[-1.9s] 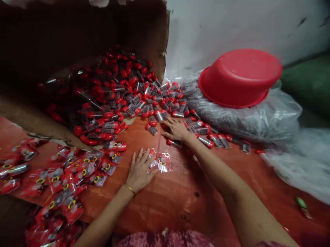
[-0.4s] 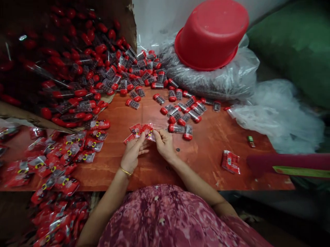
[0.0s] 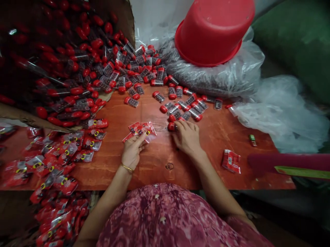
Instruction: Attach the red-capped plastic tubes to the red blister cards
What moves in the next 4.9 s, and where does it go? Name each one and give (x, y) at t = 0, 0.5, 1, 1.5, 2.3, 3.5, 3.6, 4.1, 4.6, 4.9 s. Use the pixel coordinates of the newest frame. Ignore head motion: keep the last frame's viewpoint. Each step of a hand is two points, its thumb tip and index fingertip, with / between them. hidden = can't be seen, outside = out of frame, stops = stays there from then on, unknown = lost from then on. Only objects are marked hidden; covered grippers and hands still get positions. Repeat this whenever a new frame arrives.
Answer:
red-capped clear plastic tube: (175, 126) (169, 146) (164, 146) (163, 148) (157, 140) hidden hidden hidden hidden hidden
red blister card: (148, 134) (151, 135) (153, 138) (157, 140) (152, 134) hidden hidden hidden hidden hidden
red-capped clear plastic tube: (187, 131) (187, 131) (187, 131) (187, 131) (187, 131) (188, 131) (188, 131) (172, 132) stops
red blister card: hidden hidden hidden hidden hidden hidden hidden (135, 129) (147, 130) (150, 134)
left hand: (149, 133)/(146, 136) (152, 133)/(149, 137) (154, 134)/(152, 141) (154, 136)/(153, 143) (160, 136)/(158, 138) (61, 149)/(78, 143) (66, 144)/(89, 138) (137, 129)/(139, 127) (144, 129)/(145, 124) (146, 132)/(150, 138)
right hand: (171, 133)/(171, 125) (174, 147)/(170, 147) (167, 147)/(165, 148) (169, 148)/(165, 149) (163, 143)/(158, 142) (175, 128)/(178, 123) (183, 131)/(185, 126) (169, 132)/(169, 126) (148, 130)/(146, 132) (154, 131)/(156, 141)

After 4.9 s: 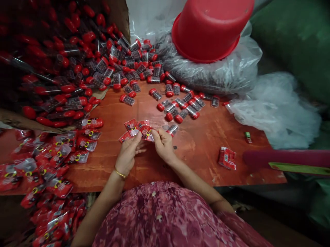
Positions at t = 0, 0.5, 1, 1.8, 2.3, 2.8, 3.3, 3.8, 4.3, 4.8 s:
red-capped clear plastic tube: (172, 130) (170, 133) (168, 148) (155, 138) (144, 133) hidden hidden hidden hidden hidden
red blister card: (147, 133) (149, 135) (152, 138) (146, 132) (141, 131) hidden hidden hidden hidden hidden
red-capped clear plastic tube: (181, 116) (181, 116) (181, 116) (181, 116) (181, 116) (168, 123) (166, 132) (171, 127) (171, 129) (160, 145)
red blister card: hidden hidden hidden hidden hidden hidden (132, 124) (145, 127) (145, 133) (148, 134)
left hand: (142, 132)/(147, 137) (147, 130)/(146, 134) (150, 133)/(150, 137) (154, 133)/(154, 131) (153, 136)/(153, 134) (101, 129)/(110, 126) (134, 128)/(136, 126) (142, 131)/(145, 136) (141, 129)/(141, 130) (145, 130)/(145, 134)
right hand: (151, 131)/(152, 141) (173, 133)/(171, 125) (164, 152)/(166, 149) (154, 138)/(155, 136) (148, 140)/(154, 140) (165, 126)/(166, 119) (159, 131)/(158, 127) (150, 127)/(153, 138) (173, 130)/(171, 123) (163, 148)/(160, 145)

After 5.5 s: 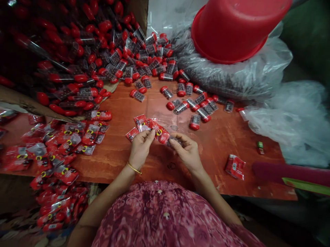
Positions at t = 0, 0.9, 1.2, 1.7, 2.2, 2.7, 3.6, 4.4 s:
red-capped clear plastic tube: (167, 140) (156, 131) (153, 133) (151, 132) hidden hidden hidden hidden
red blister card: (161, 134) (149, 129) (148, 132) (148, 130) hidden hidden hidden hidden
red-capped clear plastic tube: (195, 122) (195, 122) (195, 122) (195, 122) (185, 125) (186, 125) (188, 125) (186, 127)
red blister card: hidden hidden hidden hidden hidden (142, 119) (157, 122) (157, 128)
left hand: (156, 131)/(157, 137) (161, 135)/(160, 134) (159, 136)/(159, 133) (158, 136)/(158, 138) (142, 128)/(139, 122) (143, 122)/(145, 123) (155, 126)/(154, 125) (158, 125)/(154, 129)
right hand: (169, 141)/(167, 139) (159, 137)/(167, 138) (158, 138)/(162, 136) (152, 142)/(159, 144) (179, 127)/(186, 120) (170, 128)/(169, 125) (162, 126)/(159, 133) (190, 127)/(183, 122)

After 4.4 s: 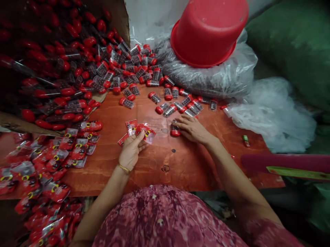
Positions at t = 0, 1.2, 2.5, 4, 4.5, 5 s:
red-capped clear plastic tube: (175, 129) (162, 151) (134, 136) hidden hidden hidden
red blister card: (146, 133) (149, 138) (131, 133) hidden hidden hidden
red-capped clear plastic tube: (170, 110) (170, 110) (170, 110) (170, 110) (172, 130) (172, 130)
red blister card: hidden hidden hidden (144, 130) (147, 134) (149, 137)
left hand: (147, 130)/(144, 134) (148, 135)/(150, 137) (141, 139)/(141, 142) (144, 134)/(143, 129) (146, 133)/(145, 136) (147, 134)/(148, 136)
right hand: (180, 129)/(173, 125) (165, 151)/(164, 154) (140, 143)/(141, 145) (152, 132)/(149, 136) (163, 133)/(162, 133) (165, 138)/(162, 132)

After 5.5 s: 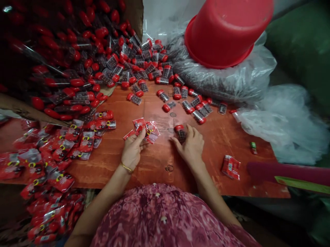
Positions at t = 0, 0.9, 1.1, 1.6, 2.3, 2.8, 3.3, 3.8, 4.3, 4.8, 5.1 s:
red-capped clear plastic tube: (180, 133) (162, 148) (162, 149) (161, 147) (157, 137) (157, 136) (157, 134) (156, 136) (157, 134) (159, 132) (161, 132)
red blister card: (151, 134) (151, 138) (150, 137) (151, 138) (150, 129) (152, 126) (152, 123) (151, 125) (151, 123) (154, 123) (156, 126)
left hand: (148, 129)/(148, 133) (153, 131)/(154, 135) (152, 129)/(153, 132) (156, 135)/(155, 135) (153, 132)/(152, 137) (154, 133)/(157, 137) unknown
right hand: (174, 136)/(184, 127) (168, 149)/(163, 147) (168, 149)/(163, 148) (168, 149)/(162, 148) (166, 140)/(163, 139) (162, 143)/(158, 141) (161, 137)/(158, 140) (160, 138)/(157, 143) (161, 137)/(157, 139) (163, 139)/(159, 137) (164, 137)/(159, 135)

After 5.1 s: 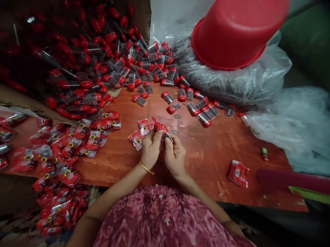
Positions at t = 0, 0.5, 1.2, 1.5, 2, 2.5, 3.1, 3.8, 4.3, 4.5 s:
red-capped clear plastic tube: (164, 133) (166, 139) (166, 141) (171, 142) (186, 136) (187, 141) (189, 136) (189, 134) (188, 140) (190, 145)
red blister card: (159, 128) (159, 129) (159, 130) (147, 119) (163, 142) (167, 145) (164, 144) (167, 140) (159, 135) (163, 136)
left hand: (160, 129)/(166, 132) (170, 133)/(172, 133) (156, 123)/(158, 131) (150, 115)/(150, 122) (168, 140)/(164, 144) (171, 145)/(166, 151) (167, 140)/(167, 142) (169, 141)/(166, 141) (160, 133)/(159, 136) (162, 134)/(161, 138)
right hand: (167, 139)/(163, 136) (164, 146)/(163, 139) (165, 148)/(162, 144) (173, 145)/(170, 143) (184, 139)/(184, 135) (181, 143)/(180, 141) (183, 136)/(185, 137) (172, 137)/(167, 138) (187, 140)/(191, 136) (189, 145)/(190, 143)

